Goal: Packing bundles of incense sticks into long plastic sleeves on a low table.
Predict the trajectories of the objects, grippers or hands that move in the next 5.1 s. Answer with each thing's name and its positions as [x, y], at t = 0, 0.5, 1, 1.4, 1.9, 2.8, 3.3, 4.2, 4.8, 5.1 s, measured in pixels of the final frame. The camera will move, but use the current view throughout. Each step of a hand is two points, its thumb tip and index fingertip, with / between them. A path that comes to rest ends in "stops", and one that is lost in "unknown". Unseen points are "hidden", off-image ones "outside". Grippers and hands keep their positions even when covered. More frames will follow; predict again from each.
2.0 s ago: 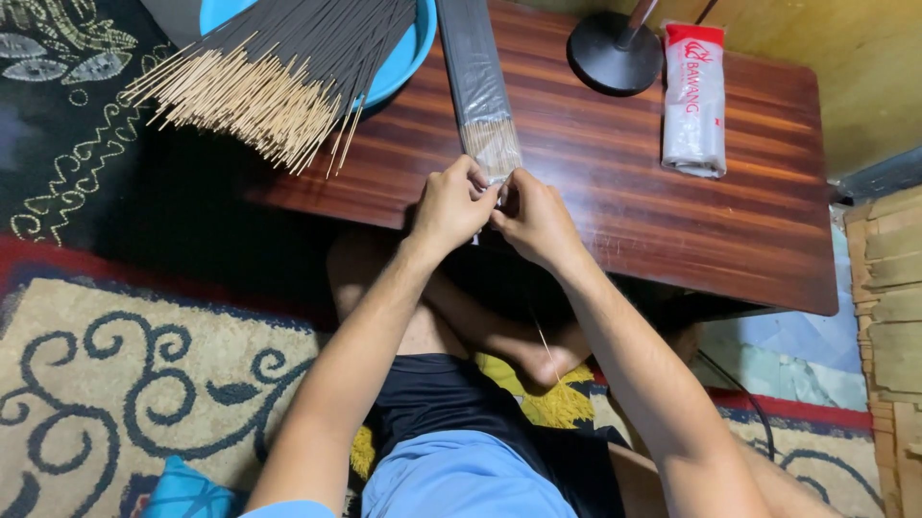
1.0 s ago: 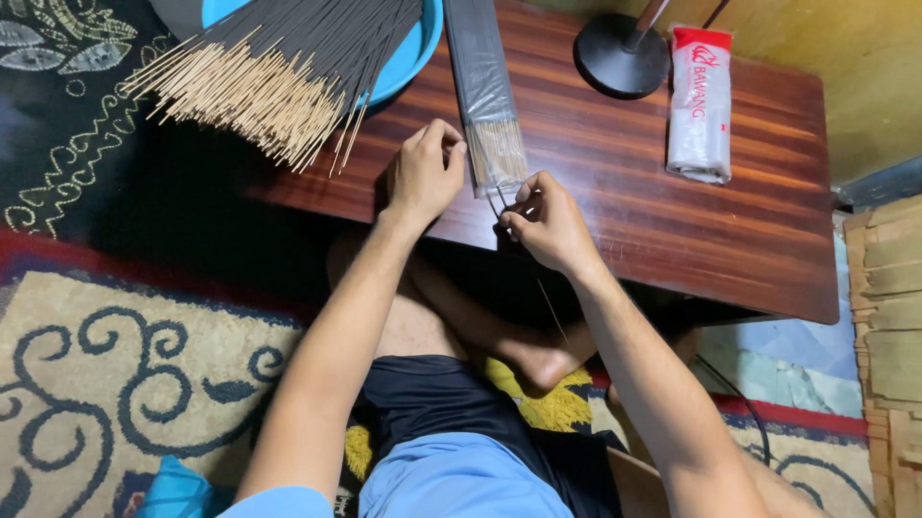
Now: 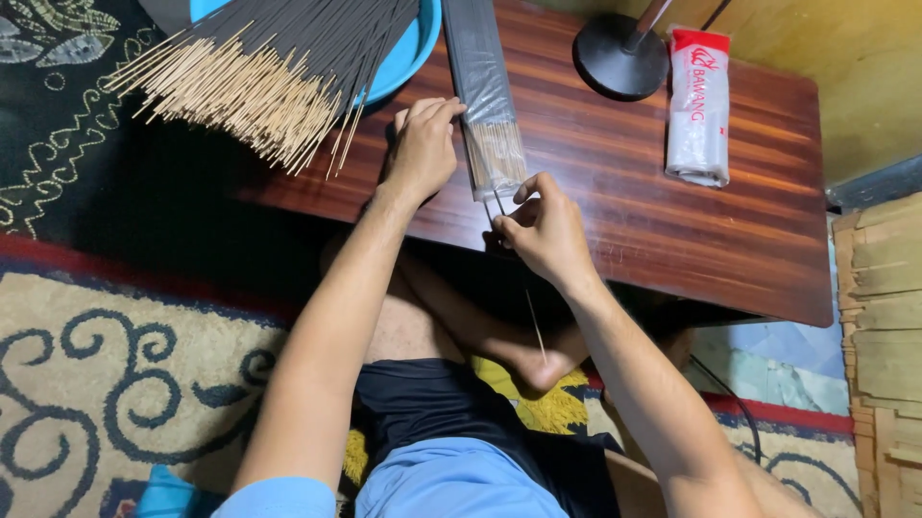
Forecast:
black incense stick: [520, 270] [496, 256] [484, 218] [481, 204] [474, 169] hidden hidden hidden hidden hidden
left hand: [448, 128]/[467, 109] [451, 131]/[462, 106] [467, 135]/[472, 103] stops
right hand: [501, 227]/[518, 202] [481, 193]/[504, 185] [484, 201]/[507, 181] [487, 236]/[507, 216] [480, 205]/[497, 190] [485, 211]/[484, 180] [479, 192]/[493, 165] [512, 195]/[515, 167] [494, 182]/[485, 182] [498, 181]/[494, 181]

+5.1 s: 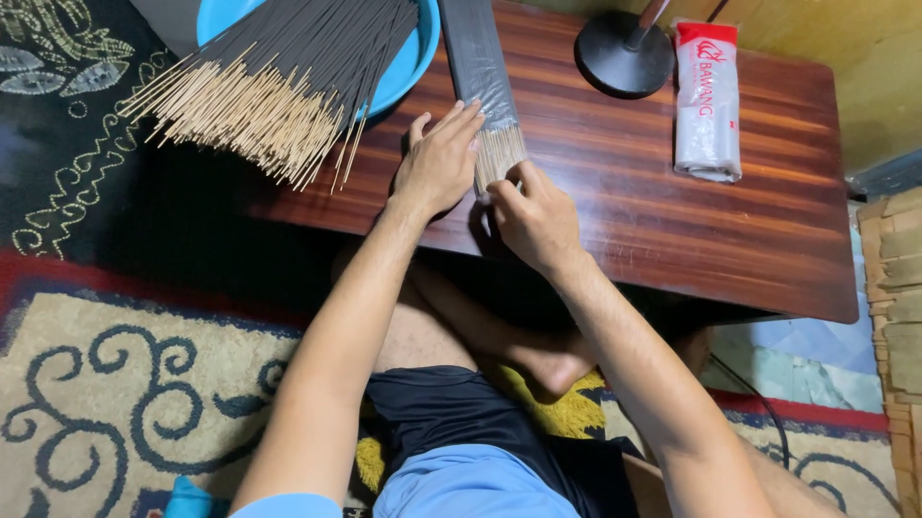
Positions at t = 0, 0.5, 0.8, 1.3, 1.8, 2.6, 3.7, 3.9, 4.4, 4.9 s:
black incense stick: hidden hidden hidden hidden hidden hidden [432, 95] [427, 117] [492, 159] [528, 193]
left hand: [475, 143]/[482, 119] [471, 143]/[473, 116] [472, 145]/[470, 116] [473, 148]/[469, 123] [397, 120]/[386, 109] [329, 101]/[313, 78] [477, 132]/[472, 111] [435, 113]/[439, 86] [447, 124]/[455, 103] [484, 125]/[497, 113]
right hand: [500, 190]/[496, 190] [522, 189]/[522, 185] [527, 191]/[527, 184] [528, 190]/[530, 184] [528, 206]/[532, 185] [534, 204]/[536, 187] [535, 182]/[527, 174] [536, 190]/[528, 178] [539, 184]/[532, 172] [513, 184]/[514, 162]

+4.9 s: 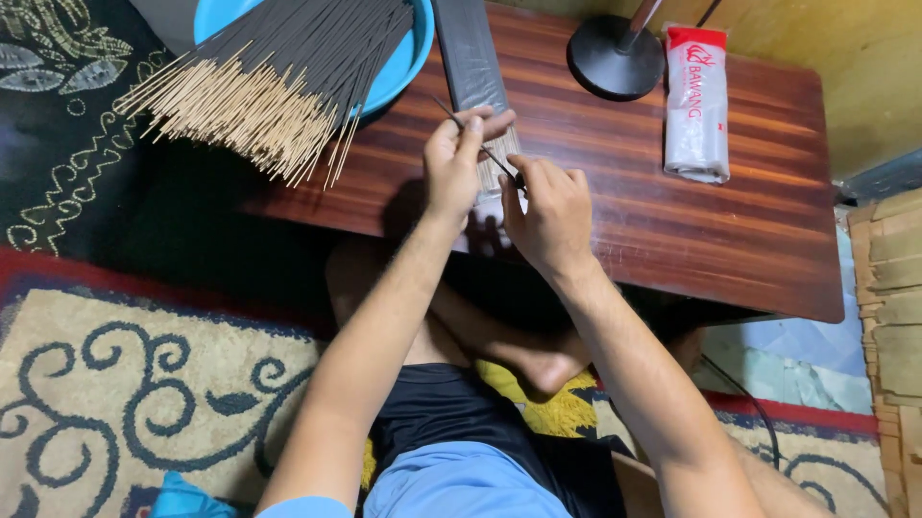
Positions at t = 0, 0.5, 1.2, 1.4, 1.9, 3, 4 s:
black incense stick: [520, 187] [549, 243] [539, 278] [542, 284] [537, 278] [531, 250] [548, 239]
left hand: [476, 120]/[490, 107] [511, 200]/[512, 176] [521, 183]/[505, 178] [530, 197]/[516, 193] [521, 146]/[502, 152] [502, 144]/[506, 103] [517, 146]/[524, 117]
right hand: [505, 177]/[506, 155] [550, 236]/[551, 226] [528, 227]/[532, 222] [525, 214]/[530, 216] [534, 221]/[535, 213] [527, 193]/[515, 191] [540, 210]/[561, 198]

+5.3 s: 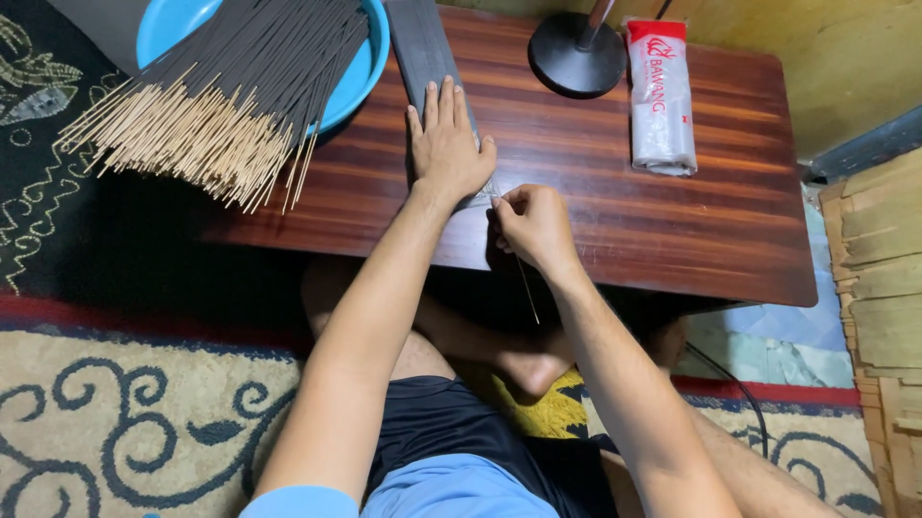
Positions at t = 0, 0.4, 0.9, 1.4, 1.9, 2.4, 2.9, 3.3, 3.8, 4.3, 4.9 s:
black incense stick: [504, 224] [499, 231] [496, 207] [495, 200] [489, 184] [487, 177] [477, 154] [475, 152] [472, 137] [471, 134] hidden
right hand: [498, 203]/[498, 217] [501, 239]/[501, 252] [491, 241]/[495, 254] [506, 236]/[508, 248] [502, 213]/[503, 228] [505, 229]/[509, 245] [495, 199]/[499, 216] [500, 219]/[505, 237] [495, 198]/[498, 214] [499, 205]/[506, 218] [498, 208]/[499, 201]

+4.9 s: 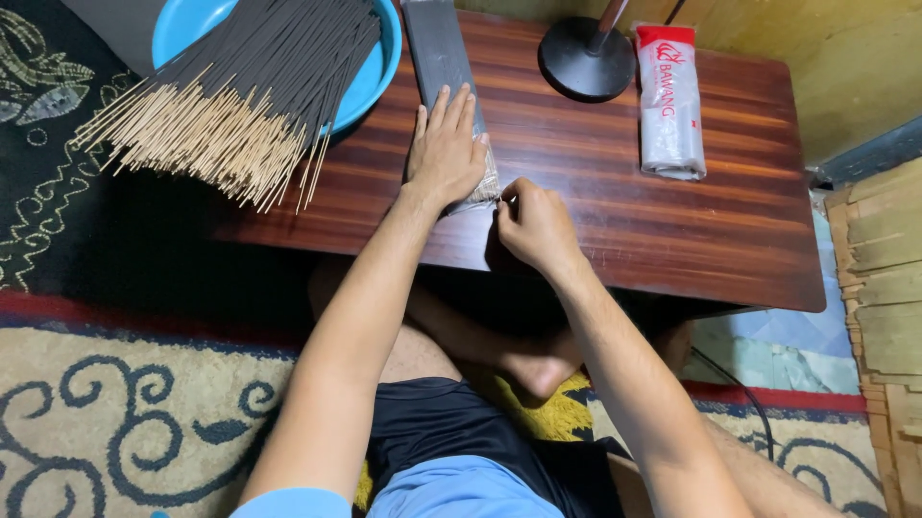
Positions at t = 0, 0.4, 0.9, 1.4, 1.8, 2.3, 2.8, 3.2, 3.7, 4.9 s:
left hand: [481, 138]/[467, 97] [481, 138]/[467, 98] [482, 139]/[468, 99] [483, 139]/[469, 99] [483, 139]/[469, 99] [483, 139]/[468, 99] [483, 137]/[468, 98] [483, 138]/[468, 99] [481, 137]/[467, 100] [385, 80]/[378, 72]
right hand: [507, 209]/[507, 202] [507, 206]/[509, 203] [508, 200]/[512, 192] [501, 199]/[505, 195] [502, 202]/[508, 184] [501, 200]/[502, 192] [502, 207]/[508, 190] [504, 204]/[510, 184] [497, 205]/[507, 187] [477, 199]/[510, 175]

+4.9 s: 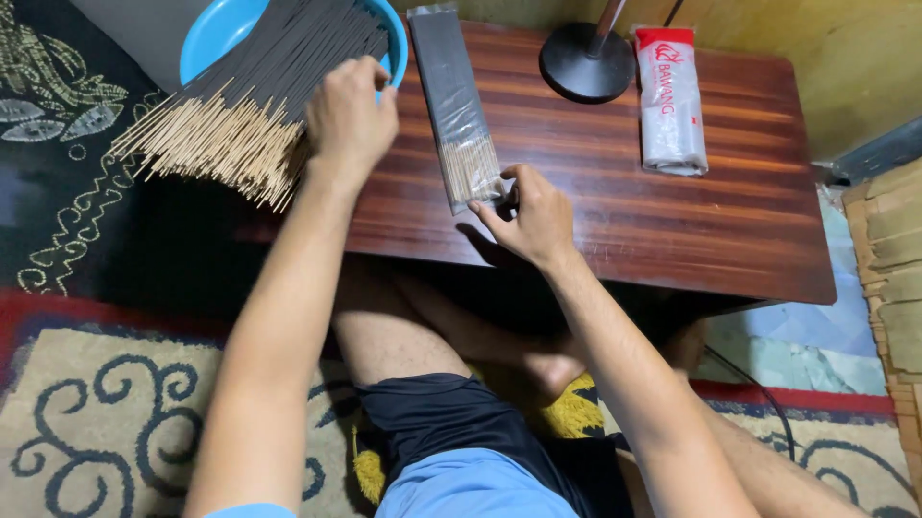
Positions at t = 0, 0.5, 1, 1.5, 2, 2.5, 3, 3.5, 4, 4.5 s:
black incense stick: hidden hidden [342, 52] [450, 116] [442, 145] [474, 178] [515, 272] [539, 288] [520, 284] [519, 284]
left hand: [386, 88]/[378, 81] [313, 110]/[311, 96] [327, 56]/[334, 47] [477, 147]/[471, 136] [416, 120]/[421, 99] [435, 131]/[436, 117] [495, 177]/[494, 169] [483, 192]/[492, 176] [504, 206]/[485, 200] [495, 199]/[484, 194]
right hand: [475, 200]/[507, 176] [481, 193]/[510, 175] [488, 190]/[514, 172] [505, 184]/[510, 162] [501, 182]/[498, 169] [479, 186]/[473, 173] [507, 238]/[502, 232] [524, 259]/[524, 262] [505, 218]/[504, 223] [510, 233]/[509, 232]

